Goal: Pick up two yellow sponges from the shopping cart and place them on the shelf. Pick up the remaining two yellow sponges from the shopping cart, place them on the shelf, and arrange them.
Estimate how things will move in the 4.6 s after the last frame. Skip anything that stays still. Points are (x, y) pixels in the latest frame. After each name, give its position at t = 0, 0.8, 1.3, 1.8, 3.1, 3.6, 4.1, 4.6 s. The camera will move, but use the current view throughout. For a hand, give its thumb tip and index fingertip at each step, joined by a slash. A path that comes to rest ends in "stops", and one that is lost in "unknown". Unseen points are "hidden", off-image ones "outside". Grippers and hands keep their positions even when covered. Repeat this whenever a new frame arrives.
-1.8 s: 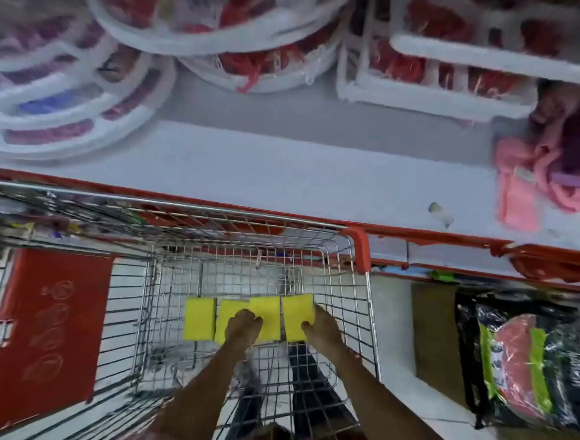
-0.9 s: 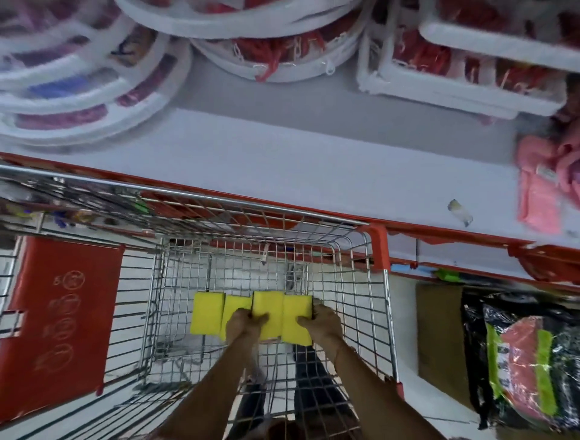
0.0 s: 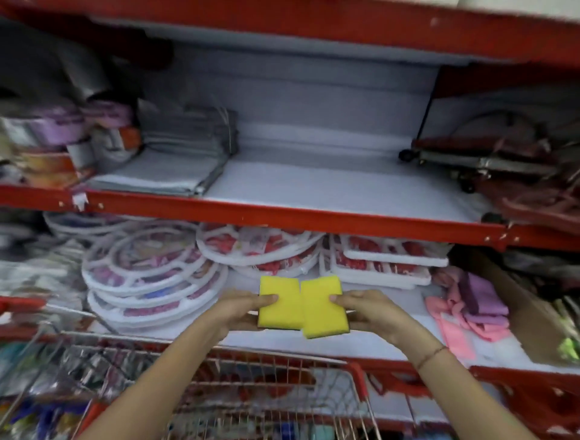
yellow sponge: (280, 303) (302, 192) (294, 201) (295, 200) hidden hidden hidden (294, 197)
yellow sponge: (324, 307) (341, 196) (331, 204) (326, 201) hidden hidden hidden (332, 198)
yellow sponge: hidden hidden hidden hidden outside outside outside (255, 368)
yellow sponge: outside outside outside outside outside outside outside (293, 374)
left hand: (278, 299)/(272, 307) (305, 182)/(290, 189) (299, 194)/(277, 190) (286, 188)/(284, 193) outside outside outside (250, 364)/(246, 367)
right hand: (332, 300)/(329, 302) (350, 184)/(351, 189) (334, 191)/(353, 195) (331, 187)/(331, 191) outside outside outside (300, 375)/(299, 376)

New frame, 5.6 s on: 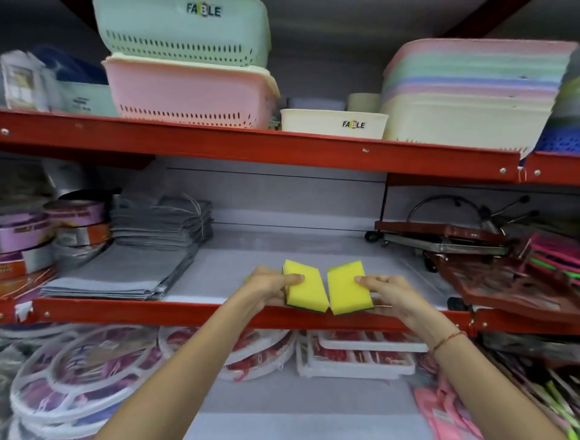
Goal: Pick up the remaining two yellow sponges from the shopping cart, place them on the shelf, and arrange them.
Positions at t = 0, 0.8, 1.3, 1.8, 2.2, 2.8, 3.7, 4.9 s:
yellow sponge: (261, 289) (261, 289) (265, 290) (274, 292) stops
yellow sponge: (299, 288) (299, 288) (299, 290) (305, 293) (305, 293) (308, 293) (311, 293) (313, 293)
yellow sponge: (305, 286) (347, 293) stops
yellow sponge: (349, 288) (385, 292) (384, 293) (384, 293) (384, 293) (384, 293) (388, 293) (378, 295)
left hand: (304, 278)/(295, 281) (343, 275)/(326, 257) (275, 280)/(265, 264) (282, 291)/(275, 278) (282, 292)/(276, 278) (303, 284)/(295, 267) (312, 294)/(308, 278) (311, 295)/(307, 278)
right hand: (355, 278)/(354, 282) (381, 283)/(391, 278) (290, 282)/(293, 263) (298, 294)/(298, 281) (299, 295)/(296, 281) (314, 282)/(315, 267) (340, 283)/(339, 269) (359, 293)/(359, 284)

